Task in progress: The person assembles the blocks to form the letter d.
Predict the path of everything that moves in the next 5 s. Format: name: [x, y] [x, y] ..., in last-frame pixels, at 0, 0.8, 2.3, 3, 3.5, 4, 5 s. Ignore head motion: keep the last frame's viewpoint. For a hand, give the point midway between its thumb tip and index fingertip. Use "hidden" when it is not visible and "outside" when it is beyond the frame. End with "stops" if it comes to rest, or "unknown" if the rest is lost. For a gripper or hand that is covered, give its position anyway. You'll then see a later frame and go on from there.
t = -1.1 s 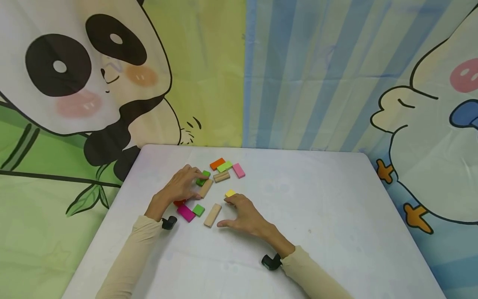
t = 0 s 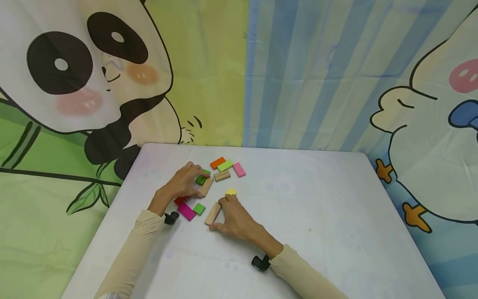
plain wooden block: [213, 213] [215, 214] [273, 190] [285, 187] stops
plain wooden block: [206, 187] [206, 187] [207, 188] [232, 197] [254, 205] [262, 209] [271, 209]
left hand: [204, 188] [203, 188] [203, 189] [229, 198] [251, 206] [260, 210] [269, 210]
right hand: [212, 216] [214, 215] [273, 191] [285, 188] stops

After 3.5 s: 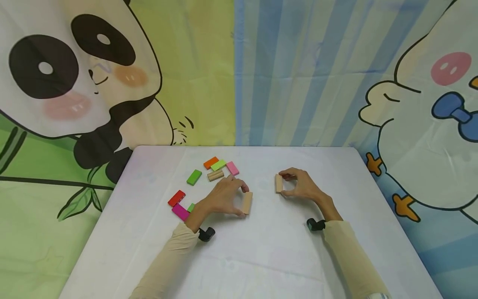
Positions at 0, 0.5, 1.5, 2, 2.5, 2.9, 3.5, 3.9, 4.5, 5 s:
plain wooden block: [247, 203] [256, 207] [265, 206] [271, 206] [275, 205] [277, 205] stops
left hand: [244, 204] [254, 208] [263, 207] [269, 207] [272, 207] [273, 206] [276, 206] stops

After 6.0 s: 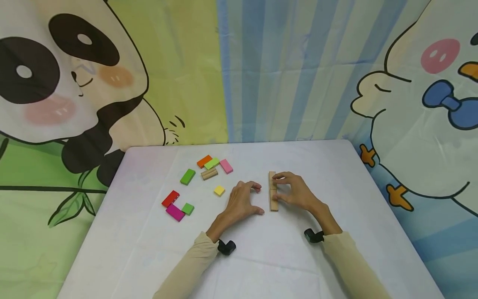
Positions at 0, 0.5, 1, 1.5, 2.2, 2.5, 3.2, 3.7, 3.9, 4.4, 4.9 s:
grooved wooden block: [209, 174] [209, 174] [209, 174] [209, 174] [210, 174] [213, 176] [218, 177] [225, 179] [230, 182] [243, 181] [253, 176]
left hand: [261, 200] [244, 192] [220, 184] [202, 178] [204, 176] [210, 177] [215, 178] [223, 179] [227, 183] [241, 182] [251, 176]

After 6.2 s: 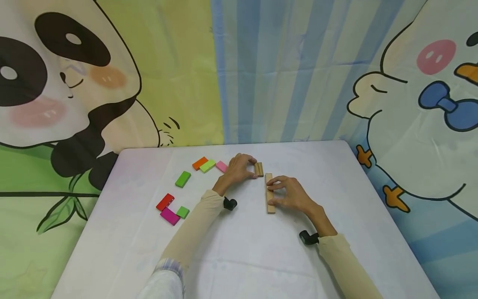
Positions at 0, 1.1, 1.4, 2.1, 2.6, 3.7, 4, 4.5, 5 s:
grooved wooden block: [258, 169] [265, 166] stops
left hand: [255, 169] [262, 165] [262, 164] [264, 165] [264, 165] [238, 162] [226, 164] [219, 167] [219, 168]

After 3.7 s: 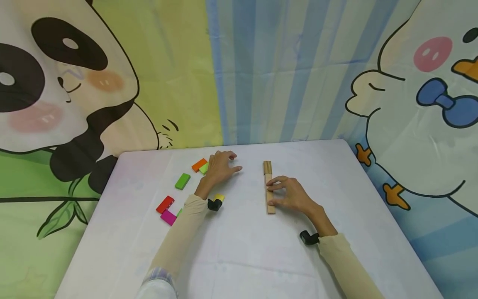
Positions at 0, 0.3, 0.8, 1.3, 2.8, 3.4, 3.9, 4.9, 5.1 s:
light pink block: [222, 168] [222, 168] [222, 169] [223, 168] [240, 160] [248, 157] [254, 154] [261, 153] [263, 153]
left hand: [237, 163] [225, 165] [218, 168] [219, 169] [237, 161] [245, 158] [252, 155] [257, 153] [259, 153]

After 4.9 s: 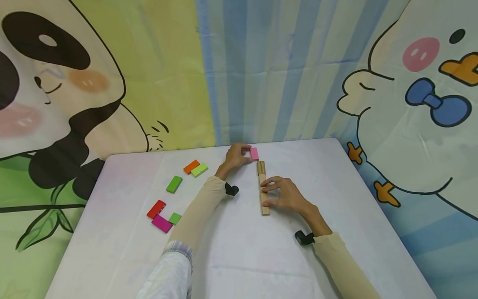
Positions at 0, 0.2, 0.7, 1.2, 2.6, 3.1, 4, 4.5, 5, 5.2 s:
lime green block: [199, 169] [199, 169] [199, 169] [199, 169] [199, 169] [199, 169] [214, 174] [228, 173] [233, 171] [233, 171]
left hand: [250, 154] [252, 154] [254, 152] [256, 153] [225, 156] [197, 167] [210, 175] [225, 175] stops

